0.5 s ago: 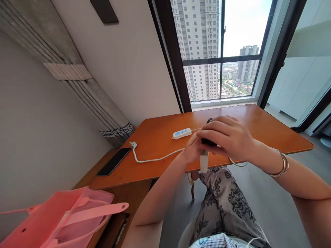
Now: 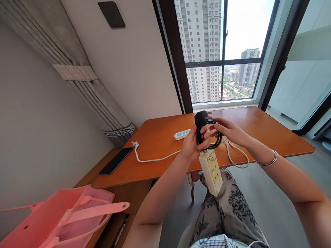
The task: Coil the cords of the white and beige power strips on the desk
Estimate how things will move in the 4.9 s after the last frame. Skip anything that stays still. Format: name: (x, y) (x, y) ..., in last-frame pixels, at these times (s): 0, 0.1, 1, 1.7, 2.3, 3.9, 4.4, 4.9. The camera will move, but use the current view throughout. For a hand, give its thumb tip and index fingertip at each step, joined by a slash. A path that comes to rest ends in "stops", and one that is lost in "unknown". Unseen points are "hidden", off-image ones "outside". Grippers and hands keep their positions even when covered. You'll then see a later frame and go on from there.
beige power strip with black cord: (211, 172) (211, 171) (216, 166) (217, 134) (213, 138) (253, 117) (250, 119) (247, 120)
left hand: (198, 119)/(200, 134) (196, 120)/(200, 132) (187, 118)/(191, 129) (198, 127)/(198, 137) (203, 132)/(211, 134) (208, 145)/(209, 143) stops
right hand: (211, 126)/(207, 120) (212, 128)/(208, 127) (217, 167)/(209, 158) (221, 130)/(212, 131) (215, 134)/(215, 132) (256, 115)/(259, 117) unknown

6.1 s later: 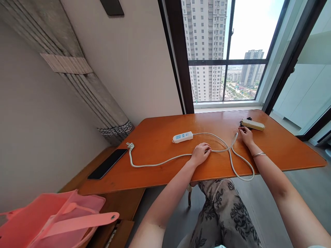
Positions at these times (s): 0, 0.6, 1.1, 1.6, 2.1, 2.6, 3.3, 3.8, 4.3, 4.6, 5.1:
white power strip with white cord: (183, 137) (181, 137) (176, 144) (190, 144) (191, 135) (192, 131) (191, 142) (205, 160) (199, 162) (203, 156) (215, 175)
left hand: (210, 150)/(211, 152) (193, 138)/(194, 132) (196, 136)/(195, 136) (196, 123)/(198, 124) (184, 111)/(182, 111) (177, 103)/(177, 103) (185, 118)/(186, 117) (202, 132)/(206, 129) (183, 122)/(188, 116) (197, 127)/(203, 126) (216, 145)/(225, 145)
right hand: (239, 129)/(238, 129) (233, 133)/(231, 134) (233, 133)/(232, 134) (242, 125)/(237, 125) (219, 158)/(221, 159) (194, 161)/(193, 156) (216, 133)/(214, 136) (214, 140)/(214, 129) (226, 155)/(225, 142) (225, 153)/(220, 149) (218, 154)/(214, 148)

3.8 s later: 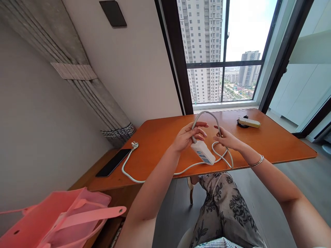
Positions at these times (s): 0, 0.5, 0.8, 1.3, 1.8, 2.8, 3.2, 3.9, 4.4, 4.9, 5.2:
white power strip with white cord: (203, 152) (198, 154) (201, 147) (211, 160) (209, 173) (216, 172) (207, 155) (206, 154) (213, 175) (213, 178) (213, 180)
left hand: (200, 128)/(204, 125) (182, 120)/(187, 114) (195, 123)/(201, 123) (212, 138)/(221, 140) (214, 143)/(210, 152) (190, 129)/(202, 142) (187, 131)/(192, 140) (205, 138)/(208, 139) (207, 141)/(208, 150) (204, 132)/(204, 147) (207, 141)/(206, 151)
right hand: (211, 137)/(211, 126) (223, 150)/(222, 138) (222, 147)/(217, 144) (214, 146)/(211, 142) (220, 136)/(222, 140) (213, 146)/(208, 146) (219, 151)/(214, 145) (220, 161)/(214, 159) (212, 145)/(208, 132) (213, 135)/(210, 141) (215, 141)/(210, 139)

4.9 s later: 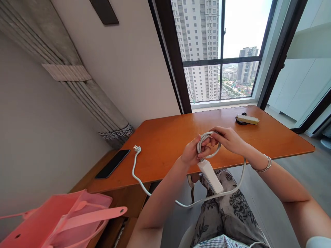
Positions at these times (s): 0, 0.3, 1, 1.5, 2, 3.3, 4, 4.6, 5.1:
white power strip with white cord: (210, 176) (211, 179) (208, 179) (206, 178) (207, 177) (208, 186) (208, 190) (209, 181) (203, 160)
left hand: (201, 130)/(202, 145) (204, 139)/(204, 149) (205, 135)/(206, 145) (206, 136)/(210, 145) (206, 133)/(208, 145) (205, 140)/(206, 153) (205, 138)/(203, 151) (194, 130)/(195, 146) (186, 134)/(193, 140)
right hand: (210, 133)/(208, 139) (213, 139)/(207, 137) (215, 145)/(210, 142) (214, 149)/(210, 143) (217, 153)/(212, 148) (216, 138)/(215, 145) (224, 137)/(218, 147) (216, 144)/(210, 146) (220, 152)/(215, 145)

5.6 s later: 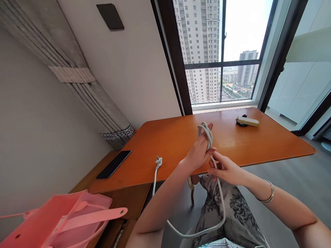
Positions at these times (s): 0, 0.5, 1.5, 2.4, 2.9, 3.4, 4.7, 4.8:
white power strip with white cord: (206, 150) (192, 136) (204, 200) (209, 180) (198, 163) (206, 194) (210, 169) (210, 170)
left hand: (218, 149)/(219, 135) (209, 138)/(201, 139) (200, 147)/(200, 158) (174, 127)/(181, 143) (205, 140)/(206, 135) (212, 158)/(220, 167) (185, 136)/(190, 144) (187, 139)/(191, 143)
right hand: (206, 172)/(202, 156) (209, 182)/(205, 173) (223, 135)/(217, 148) (208, 169)/(206, 163) (218, 166)/(212, 162) (220, 160)/(218, 152) (210, 174)/(208, 162) (214, 172)/(211, 156)

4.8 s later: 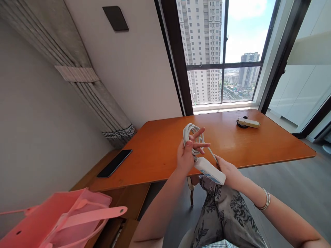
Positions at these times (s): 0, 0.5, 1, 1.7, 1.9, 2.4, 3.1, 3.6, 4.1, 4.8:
white power strip with white cord: (210, 171) (207, 170) (210, 193) (207, 204) (205, 206) (205, 207) (208, 207) (216, 190) (211, 163) (213, 147)
left hand: (189, 139)/(192, 143) (219, 153)/(220, 146) (214, 164)/(220, 164) (208, 154)/(210, 161) (205, 155)/(207, 162) (206, 163)/(209, 167) (203, 152)/(202, 159) (201, 143)/(199, 150) (191, 137)/(189, 146) (202, 148)/(213, 149)
right hand: (214, 173)/(211, 157) (218, 174)/(215, 176) (220, 170)/(207, 166) (226, 138)/(219, 157) (224, 142)/(220, 159) (221, 148)/(225, 161) (226, 147)/(218, 156) (224, 144)/(212, 149) (214, 177)/(212, 160) (220, 136)/(214, 140)

